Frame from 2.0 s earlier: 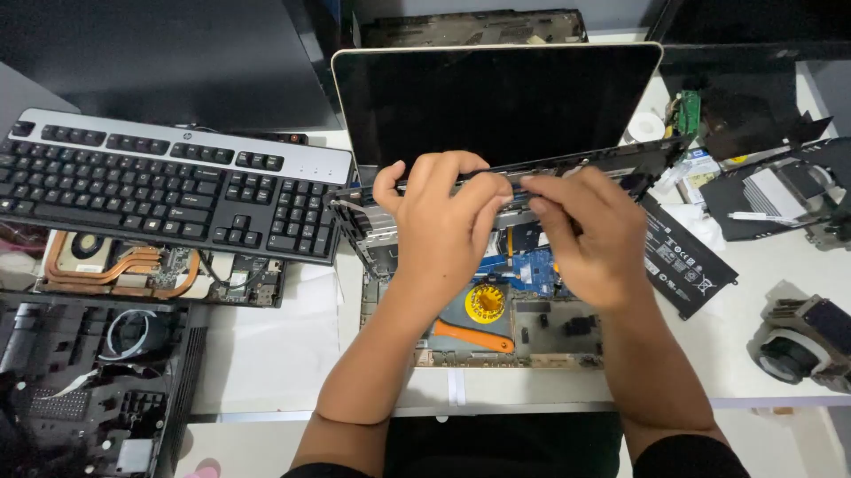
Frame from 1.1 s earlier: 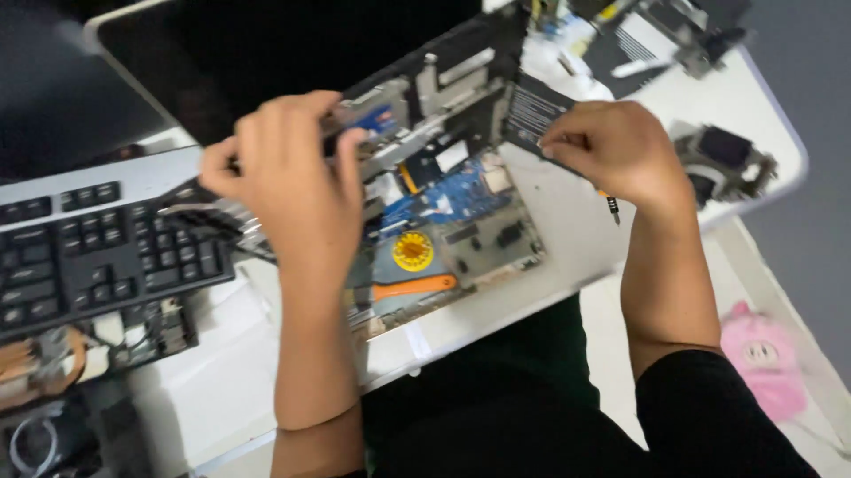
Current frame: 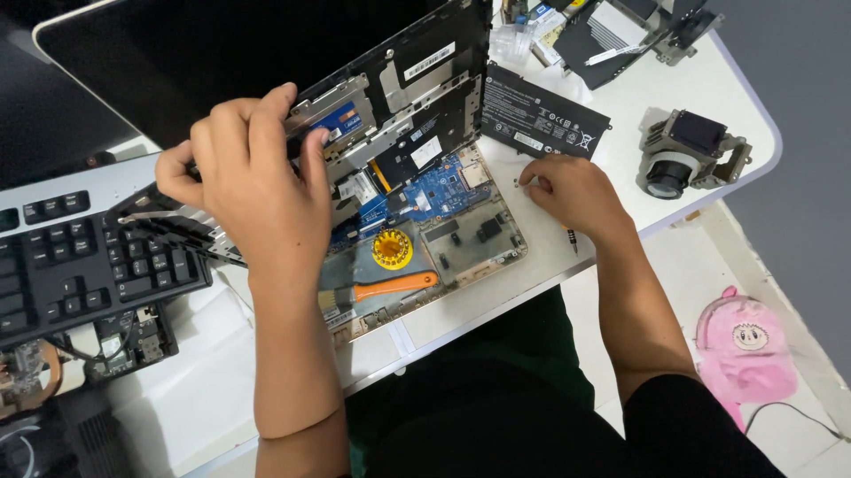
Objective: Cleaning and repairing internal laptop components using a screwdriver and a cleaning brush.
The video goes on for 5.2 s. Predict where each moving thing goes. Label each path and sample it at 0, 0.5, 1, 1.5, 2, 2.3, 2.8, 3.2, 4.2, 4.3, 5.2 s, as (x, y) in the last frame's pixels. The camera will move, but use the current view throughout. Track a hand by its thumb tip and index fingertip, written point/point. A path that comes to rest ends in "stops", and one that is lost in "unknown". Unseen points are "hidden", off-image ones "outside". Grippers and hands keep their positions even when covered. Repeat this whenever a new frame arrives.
orange and black screwdriver: (570, 234) (521, 127) (357, 151) (342, 170) (341, 176) (336, 179) (332, 183) (335, 179) (346, 173) (342, 177) (328, 174)
laptop keyboard top case panel: (330, 154) (327, 152) (305, 142) (312, 152) (309, 145) (313, 144) stops
thin metal bracket strip: (326, 100) (315, 96) (283, 107) (289, 117) (289, 108) (295, 108) stops
left hand: (310, 113)/(290, 90) (296, 127)/(245, 82) (224, 135)/(211, 121) (259, 148)/(229, 135) (263, 127)/(253, 127) (263, 123)/(254, 130) (268, 122)/(254, 133) stops
right hand: (534, 188)/(522, 188) (523, 78)/(514, 70) (356, 169)/(370, 129) (354, 180)/(351, 200) (345, 182)/(332, 191) (332, 194)/(333, 203) (325, 197)/(331, 215) (330, 199)/(334, 209) (349, 197)/(329, 211) (343, 229)/(324, 188) (350, 242)/(337, 224)

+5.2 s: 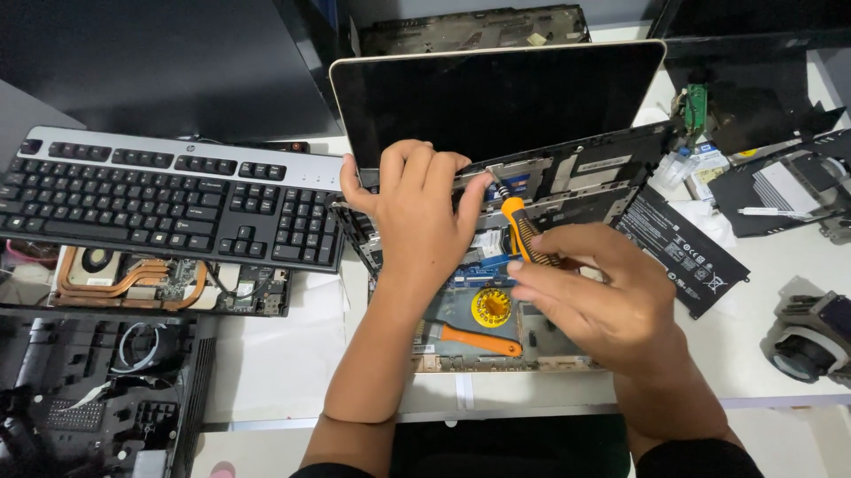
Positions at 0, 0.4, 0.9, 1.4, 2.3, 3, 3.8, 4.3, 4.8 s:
left hand: (485, 168)/(461, 171) (486, 168)/(463, 172) (479, 169)/(472, 165) (480, 169)/(472, 157) (482, 172)/(477, 167) (482, 169)/(479, 165) (473, 175)/(495, 176) (482, 167)/(476, 178) (482, 167)/(484, 168)
right hand: (514, 288)/(515, 270) (543, 259)/(533, 271) (513, 296)/(533, 260) (534, 274)/(524, 279) (539, 294)/(525, 303) (534, 274)/(533, 262) (512, 281)/(513, 278) (532, 271)/(521, 283) (532, 270)/(566, 255)

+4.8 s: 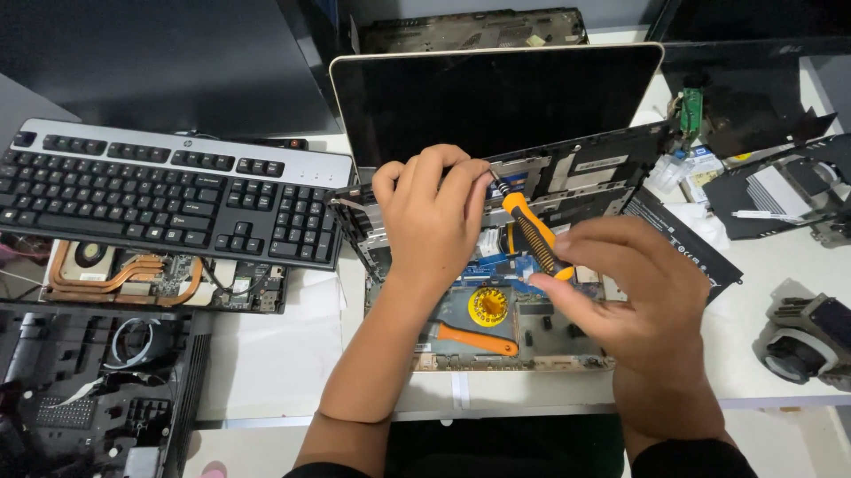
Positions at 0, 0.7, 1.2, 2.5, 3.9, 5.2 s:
orange and black screwdriver: (529, 227) (526, 229) (524, 221) (553, 217) (580, 213) hidden
thin metal bracket strip: (507, 166) (508, 168) (510, 167) (511, 168) (506, 183) (520, 168)
left hand: (481, 166)/(483, 167) (476, 168)/(495, 170) (489, 168)/(498, 173) (487, 165)/(491, 157) (476, 171)/(488, 178) (456, 176)/(499, 160)
right hand: (530, 269)/(564, 254) (533, 293)/(533, 306) (518, 273)/(514, 268) (570, 228)/(560, 250) (614, 198)/(580, 198) (626, 273)/(621, 274)

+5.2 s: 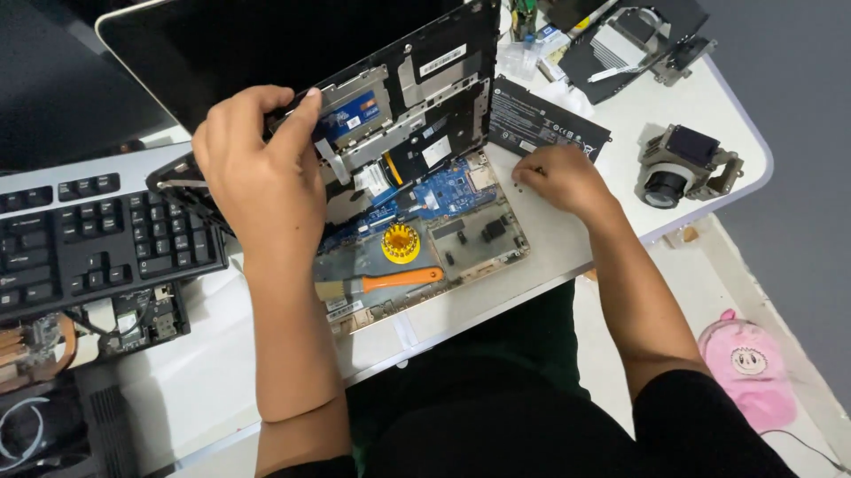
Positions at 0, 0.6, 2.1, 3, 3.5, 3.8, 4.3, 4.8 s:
orange and black screwdriver: hidden (494, 142) (428, 99) (314, 183) (300, 193) (299, 192) (322, 192) (309, 184)
thin metal bracket strip: (346, 92) (328, 102) (316, 95) (311, 110) (309, 108) (310, 107) (310, 107) (318, 104)
left hand: (285, 123)/(315, 89) (265, 112)/(266, 111) (256, 141)/(229, 120) (264, 144)/(241, 130) (260, 142)/(239, 131) (263, 141)/(239, 132) (267, 142)/(245, 131) (275, 139)/(257, 130)
right hand: (516, 172)/(513, 175) (469, 94)/(462, 81) (443, 114)/(440, 74) (335, 227)/(324, 230) (320, 244)/(306, 243) (317, 242)/(299, 244) (335, 259)/(318, 229) (317, 235)/(298, 216)

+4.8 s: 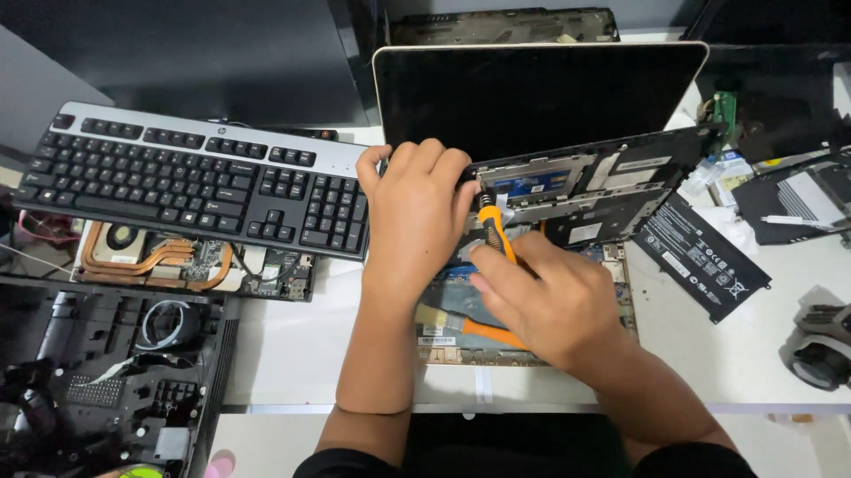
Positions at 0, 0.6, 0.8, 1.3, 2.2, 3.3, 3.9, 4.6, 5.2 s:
orange and black screwdriver: (495, 232) (497, 241) (491, 238) (484, 239) (477, 240) (479, 234) (489, 230) (485, 228) (495, 226)
left hand: (473, 182)/(464, 170) (464, 182)/(459, 174) (464, 180)/(456, 175) (460, 181)/(455, 170) (457, 195)/(460, 154) (468, 230)/(492, 214) (475, 210)/(491, 202) (465, 200)/(489, 195) (454, 181)/(460, 160)
right hand: (482, 278)/(473, 255) (505, 286)/(492, 282) (480, 282)/(470, 250) (483, 296)/(468, 281) (483, 290)/(466, 286) (467, 295)/(466, 273) (491, 291)/(479, 276) (488, 284)/(470, 271) (512, 262)/(489, 264)

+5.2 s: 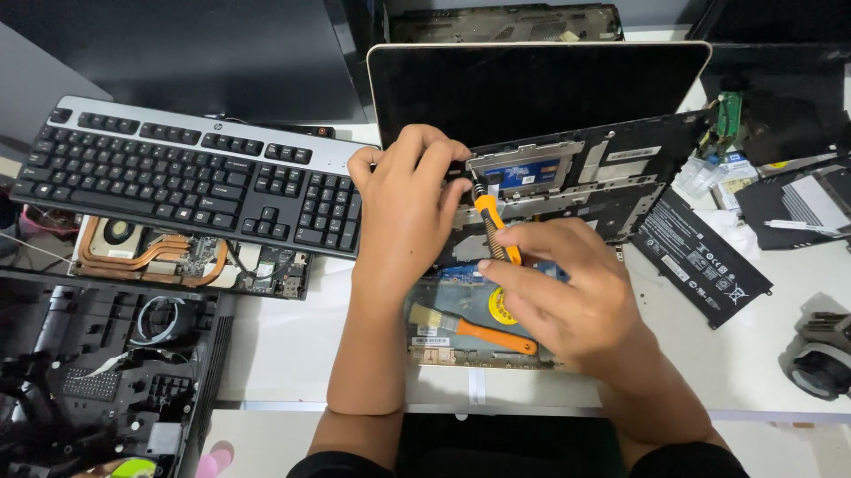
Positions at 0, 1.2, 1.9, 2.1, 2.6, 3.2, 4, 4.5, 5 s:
orange and black screwdriver: (496, 228) (524, 200) (661, 178) (667, 181) (533, 234) (529, 223) (523, 209) (532, 207) (538, 215)
thin metal bracket strip: (521, 154) (521, 157) (505, 178) (506, 181) (494, 189) (488, 184) (486, 213) stops
left hand: (456, 181)/(462, 160) (453, 163)/(473, 167) (443, 158)/(462, 164) (436, 162)/(461, 167) (442, 158)/(458, 165) (445, 166)/(464, 171) (476, 193)/(481, 210) (482, 200)/(481, 213) (481, 201)/(474, 204)
right hand: (513, 265)/(489, 267) (548, 224)/(534, 234) (690, 182)/(732, 148) (702, 184)/(732, 149) (549, 194)/(522, 176) (506, 196)/(502, 193) (491, 205)/(475, 213) (491, 210)/(485, 214) (493, 213)/(489, 207)

